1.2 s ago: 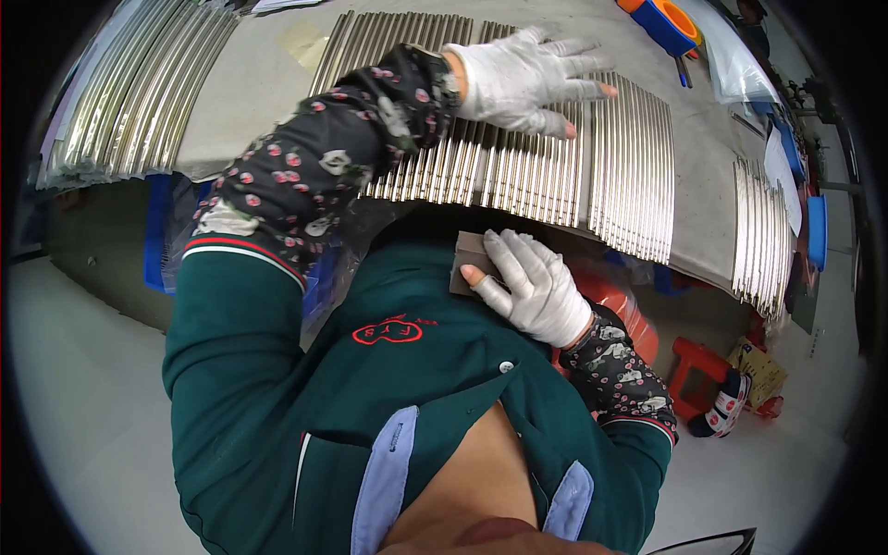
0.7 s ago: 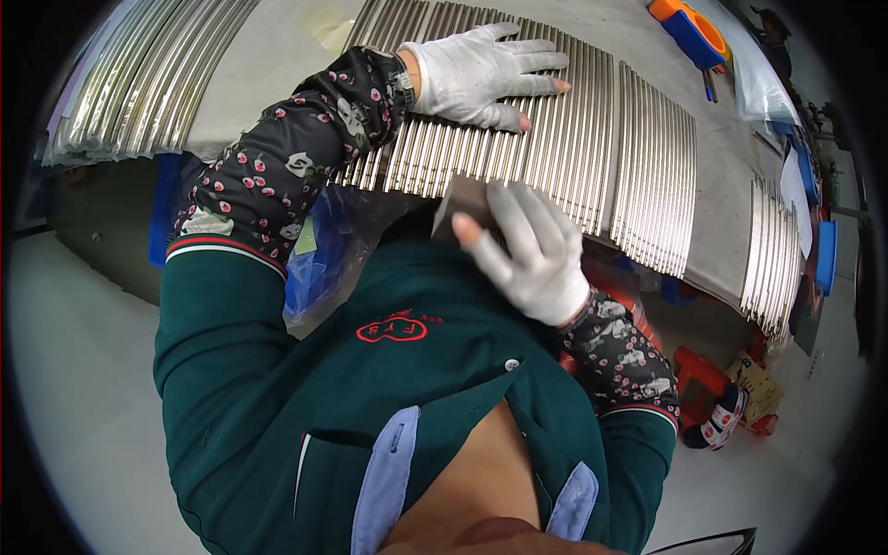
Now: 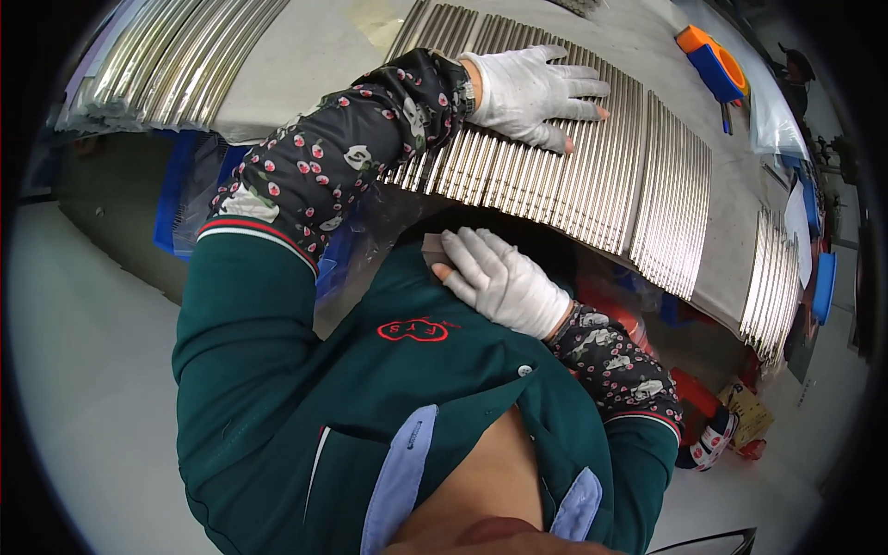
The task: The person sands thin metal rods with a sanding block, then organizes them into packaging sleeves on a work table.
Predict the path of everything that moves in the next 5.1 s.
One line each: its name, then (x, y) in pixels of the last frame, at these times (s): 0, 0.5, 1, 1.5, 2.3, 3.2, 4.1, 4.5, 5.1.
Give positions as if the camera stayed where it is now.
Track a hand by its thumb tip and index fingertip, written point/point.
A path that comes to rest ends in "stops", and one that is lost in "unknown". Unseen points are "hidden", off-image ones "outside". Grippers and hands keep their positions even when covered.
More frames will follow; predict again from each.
brown sanding block: (444, 255) (402, 241) (358, 194) (547, 203) (765, 241) (765, 241) (765, 241) (749, 221) (619, 294)
row of thin metal rods: (534, 146) (517, 128) (518, 133) (556, 121) (593, 127) (625, 148) (615, 110) (626, 126) (599, 153)
left hand: (565, 151)/(602, 109) (469, 110)/(507, 55) (492, 122)/(523, 65) (498, 114)/(530, 66) (549, 267)/(627, 212) (598, 297)/(656, 254) (572, 264)/(631, 253) (619, 139)/(665, 110) (618, 187)/(648, 150)
right hand: (459, 280)/(433, 262) (427, 269)/(396, 251) (381, 231)/(358, 204) (536, 245)/(546, 193) (656, 249)/(688, 198) (683, 264)/(709, 225) (695, 232)/(714, 202) (737, 221)/(763, 225) (615, 318)/(613, 299)

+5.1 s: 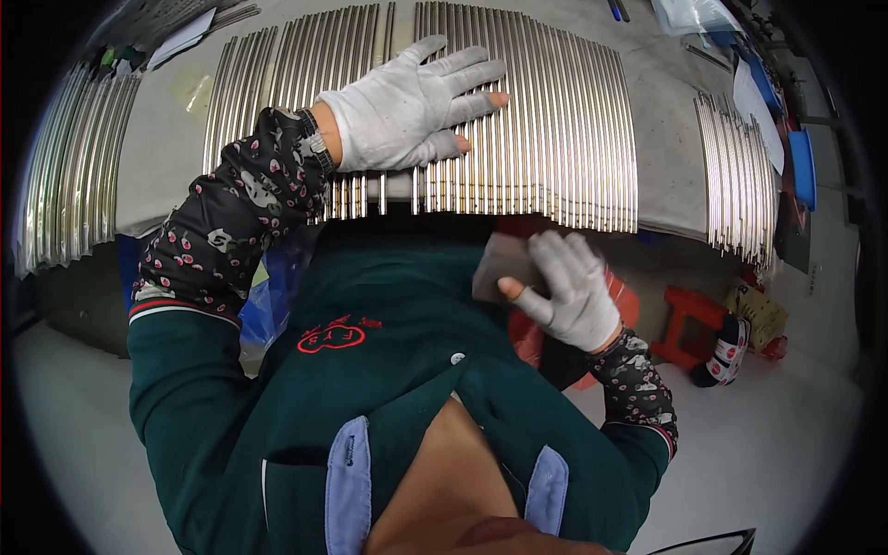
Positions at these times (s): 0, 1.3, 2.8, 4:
brown sanding block: (505, 269) (677, 158) stops
row of thin metal rods: (437, 122) (418, 127) (448, 121) (406, 138)
left hand: (470, 150)/(501, 90) (338, 197)/(337, 99) (367, 188)/(395, 99) (341, 63)/(337, 23)
right hand: (526, 287)/(499, 277) (534, 194)/(556, 114) outside (360, 66)/(384, 16)

